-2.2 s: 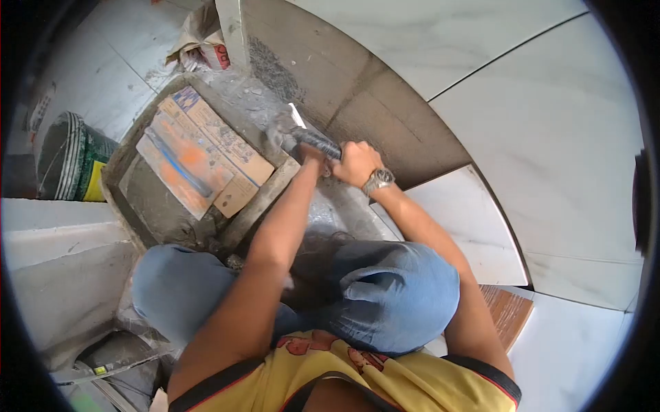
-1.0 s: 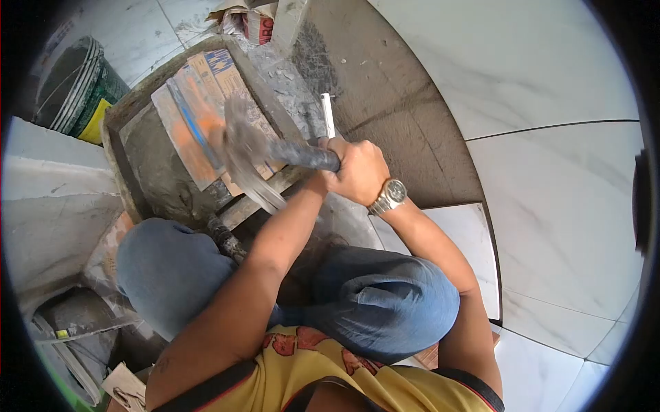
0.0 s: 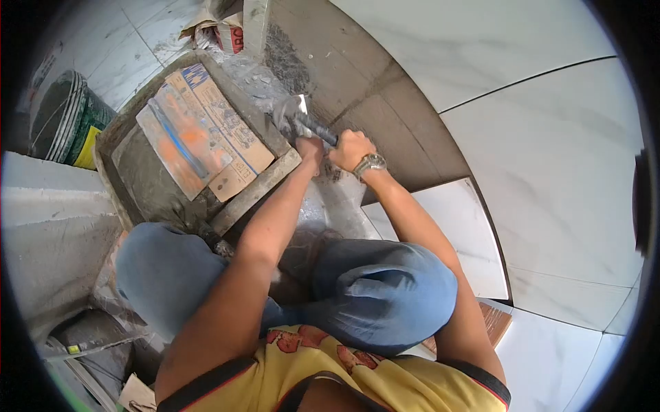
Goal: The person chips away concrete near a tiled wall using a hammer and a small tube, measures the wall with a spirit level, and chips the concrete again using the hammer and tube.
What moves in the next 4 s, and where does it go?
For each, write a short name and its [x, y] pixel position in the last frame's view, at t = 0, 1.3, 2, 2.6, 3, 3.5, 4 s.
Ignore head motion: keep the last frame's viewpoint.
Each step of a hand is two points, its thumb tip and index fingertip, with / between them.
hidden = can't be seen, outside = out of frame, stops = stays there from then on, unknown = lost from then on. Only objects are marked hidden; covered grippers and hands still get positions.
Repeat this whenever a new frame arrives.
claw hammer with black grip: [316, 128] [281, 144] [301, 134] [303, 135] [313, 133] [285, 142] [289, 179]
left hand: [319, 160]/[312, 154] [332, 145]/[327, 142] [324, 150]/[319, 147] [321, 137]/[316, 137] [320, 136]/[316, 137] [320, 143]/[316, 145] [314, 146]/[310, 148]
right hand: [330, 152]/[339, 147] [311, 156]/[315, 143] [323, 155]/[330, 148] [325, 156]/[330, 147] [330, 153]/[341, 148] [309, 160]/[315, 147] [310, 163]/[315, 154]

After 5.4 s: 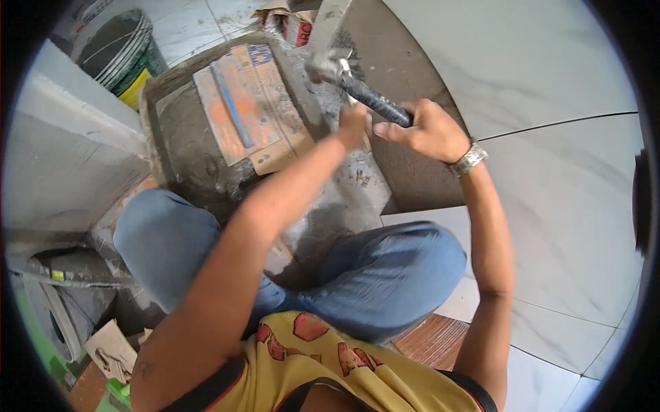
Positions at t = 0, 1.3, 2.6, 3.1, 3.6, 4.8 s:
claw hammer with black grip: [369, 99] [331, 210] [331, 210] [331, 210] [331, 210] hidden
small white tube: [352, 99] [233, 11] [264, 9] [257, 15] [256, 14] [317, 25]
left hand: [368, 104]/[371, 111] [230, 31]/[230, 31] [255, 29]/[251, 27] [249, 35]/[245, 32] [248, 32]/[245, 30] [315, 43]/[312, 45]
right hand: [382, 134]/[404, 137] [404, 234]/[401, 228] unknown

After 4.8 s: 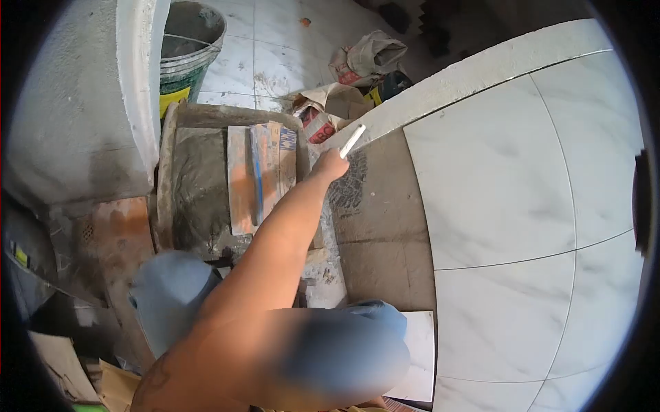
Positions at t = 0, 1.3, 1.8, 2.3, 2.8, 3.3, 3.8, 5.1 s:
claw hammer with black grip: hidden [371, 277] [387, 255] [387, 242] [363, 182] [366, 166] [358, 154] [358, 163]
small white tube: [351, 143] [340, 199] [346, 201] [348, 196] [348, 197] [347, 199] stops
left hand: [344, 159]/[338, 157] [340, 206]/[332, 210] [343, 210]/[334, 212] [344, 211]/[338, 209] [347, 209]/[337, 211] [346, 211]/[337, 212] [346, 209]/[337, 212] [349, 212]/[342, 219]
right hand: [343, 324]/[342, 327] [378, 293]/[387, 288] [386, 274]/[396, 279] [386, 254]/[392, 265] [368, 192]/[383, 195] [367, 183]/[382, 183] [358, 173]/[378, 173] [357, 175]/[378, 183]

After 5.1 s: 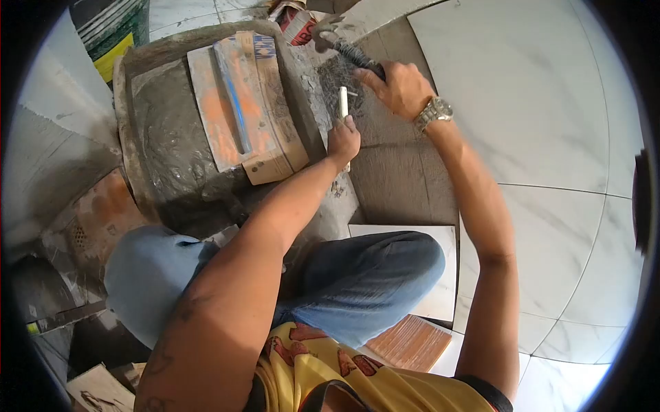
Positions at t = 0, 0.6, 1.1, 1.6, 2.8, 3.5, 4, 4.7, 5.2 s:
claw hammer with black grip: [358, 58] [329, 57] [349, 41] [354, 69] [355, 60] [352, 58] [340, 29] [362, 95] [360, 92]
right hand: [359, 73]/[386, 82] [341, 79]/[366, 74] [351, 69]/[376, 72] [355, 87]/[378, 87] [356, 77]/[381, 77] [359, 81]/[383, 84] [339, 54]/[366, 56] [361, 93]/[378, 89] [362, 100]/[383, 98]

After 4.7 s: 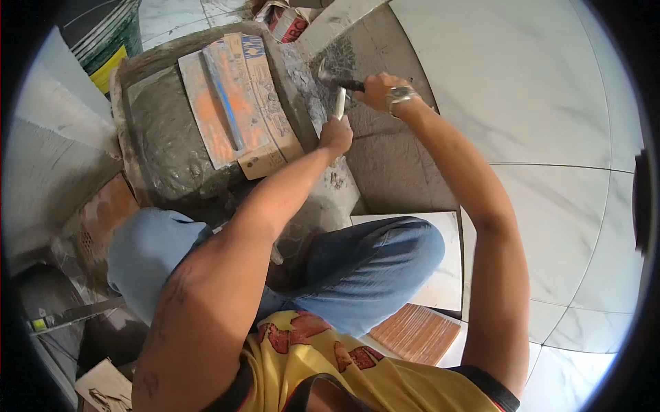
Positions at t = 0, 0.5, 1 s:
claw hammer with black grip: [349, 83] [347, 81] [346, 69]

